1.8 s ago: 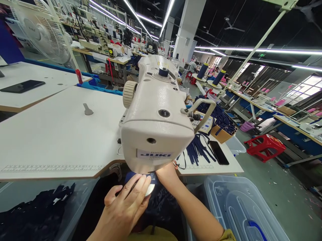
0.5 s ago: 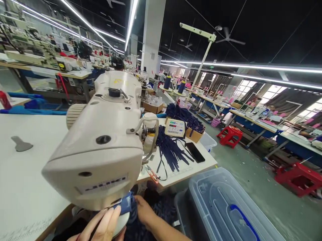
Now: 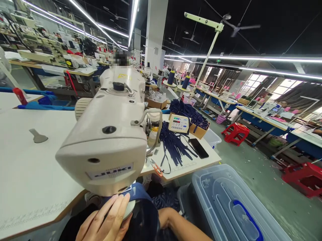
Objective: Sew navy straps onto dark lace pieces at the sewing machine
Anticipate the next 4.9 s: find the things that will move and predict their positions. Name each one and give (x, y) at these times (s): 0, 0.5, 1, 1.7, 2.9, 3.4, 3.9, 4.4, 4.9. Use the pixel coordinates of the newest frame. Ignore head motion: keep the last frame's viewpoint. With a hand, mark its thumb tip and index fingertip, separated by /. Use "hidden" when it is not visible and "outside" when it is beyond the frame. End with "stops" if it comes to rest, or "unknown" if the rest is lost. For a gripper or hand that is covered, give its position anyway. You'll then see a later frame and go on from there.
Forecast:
dark navy patterned lace piece: (150, 214) (153, 223) (144, 229) (144, 230) (136, 219) (139, 218) (140, 217) (138, 215) (137, 216)

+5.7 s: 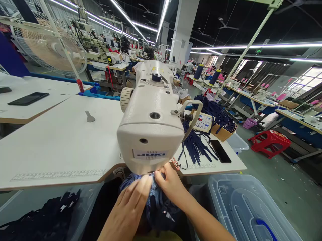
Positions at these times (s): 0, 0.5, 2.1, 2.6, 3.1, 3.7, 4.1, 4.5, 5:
dark navy patterned lace piece: (157, 201) (158, 200) (160, 190) (161, 196) (163, 204) (154, 206) (157, 209) (157, 207) (160, 203)
navy strap with slider: hidden hidden hidden hidden (186, 144) (160, 167) (161, 166) (161, 167) hidden
right hand: (158, 173)/(158, 172) (158, 168)/(156, 166) (174, 171)/(167, 183) (180, 161)/(176, 167) (183, 149)/(184, 154) (157, 174)/(157, 162) (156, 173)/(156, 164) (156, 174)/(157, 167) (156, 168)/(160, 170)

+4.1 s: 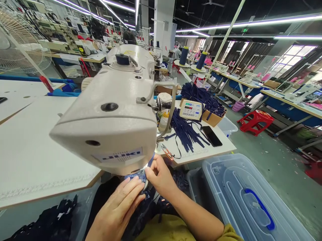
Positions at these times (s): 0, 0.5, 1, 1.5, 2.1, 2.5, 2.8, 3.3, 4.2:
dark navy patterned lace piece: (150, 204) (150, 203) (152, 199) (152, 198) (153, 198) (152, 202) (152, 204) (156, 201) (150, 202)
left hand: (138, 201)/(143, 186) (140, 199)/(145, 186) (142, 194)/(146, 180) (138, 189)/(144, 177) (141, 189)/(145, 175) (141, 191)/(140, 178) (141, 191)/(143, 178) (142, 188)/(144, 175) (139, 190)/(142, 176)
right hand: (146, 170)/(146, 160) (147, 170)/(147, 163) (146, 164)/(150, 166) (145, 159)/(141, 160) (144, 161)/(140, 164) (142, 161)/(135, 159) (142, 160)/(133, 158) (142, 159)/(138, 161) (148, 171)/(151, 177)

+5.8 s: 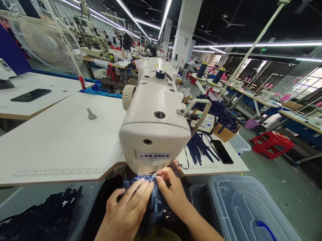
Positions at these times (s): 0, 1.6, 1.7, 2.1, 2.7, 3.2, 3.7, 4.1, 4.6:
dark navy patterned lace piece: (155, 201) (168, 193) (168, 197) (154, 195) (163, 202) (165, 202) (165, 201) (164, 201) (161, 204)
right hand: (158, 179)/(156, 177) (181, 176)/(183, 176) (181, 176)/(184, 179) (169, 180)/(173, 180) (163, 178)/(159, 171) (159, 173)/(151, 175) (159, 172)/(152, 175) (158, 171)/(154, 177) (157, 171)/(154, 179)

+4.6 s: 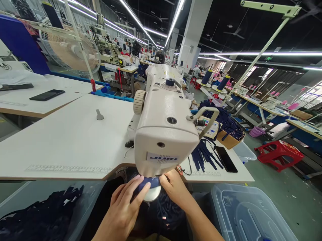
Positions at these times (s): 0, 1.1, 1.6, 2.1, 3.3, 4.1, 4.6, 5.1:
dark navy patterned lace piece: (164, 209) (170, 207) (179, 204) (165, 212) (164, 216) (178, 199) (171, 208) (172, 205)
navy strap with slider: hidden hidden hidden (52, 188) (118, 200) (150, 209) (149, 207) (152, 206)
right hand: (161, 174)/(158, 182) (209, 175)/(202, 178) (219, 166)/(218, 167) (180, 187)/(179, 184) (159, 203)/(154, 203) (155, 213)/(154, 216) (154, 207)/(152, 212) (152, 209)/(152, 211)

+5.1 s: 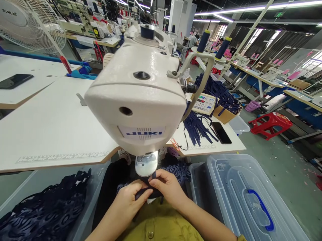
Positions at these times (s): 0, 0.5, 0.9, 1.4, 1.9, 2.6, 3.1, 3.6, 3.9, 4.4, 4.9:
dark navy patterned lace piece: (169, 177) (172, 174) (172, 175) (174, 174) (173, 173) (149, 181) (158, 177) (163, 178) (163, 178) (164, 178) (163, 180)
navy strap with slider: (149, 179) (152, 177) (152, 179) (166, 179) (166, 180) (157, 157) (154, 159) (156, 158) (156, 157) (156, 157) (153, 158)
left hand: (152, 190)/(153, 191) (152, 187)/(153, 184) (153, 187)/(154, 186) (149, 191)/(151, 186) (147, 191)/(152, 182) (140, 177)/(149, 166) (143, 181)/(153, 170) (151, 171)/(153, 159) (152, 172)/(154, 160) (150, 172)/(154, 160) (151, 171)/(150, 159)
right hand: (150, 182)/(150, 183) (152, 178)/(152, 183) (153, 175)/(152, 181) (151, 188)/(156, 189) (155, 187)/(155, 193) (152, 165)/(151, 161) (156, 153)/(157, 154) (154, 145)/(149, 146) stops

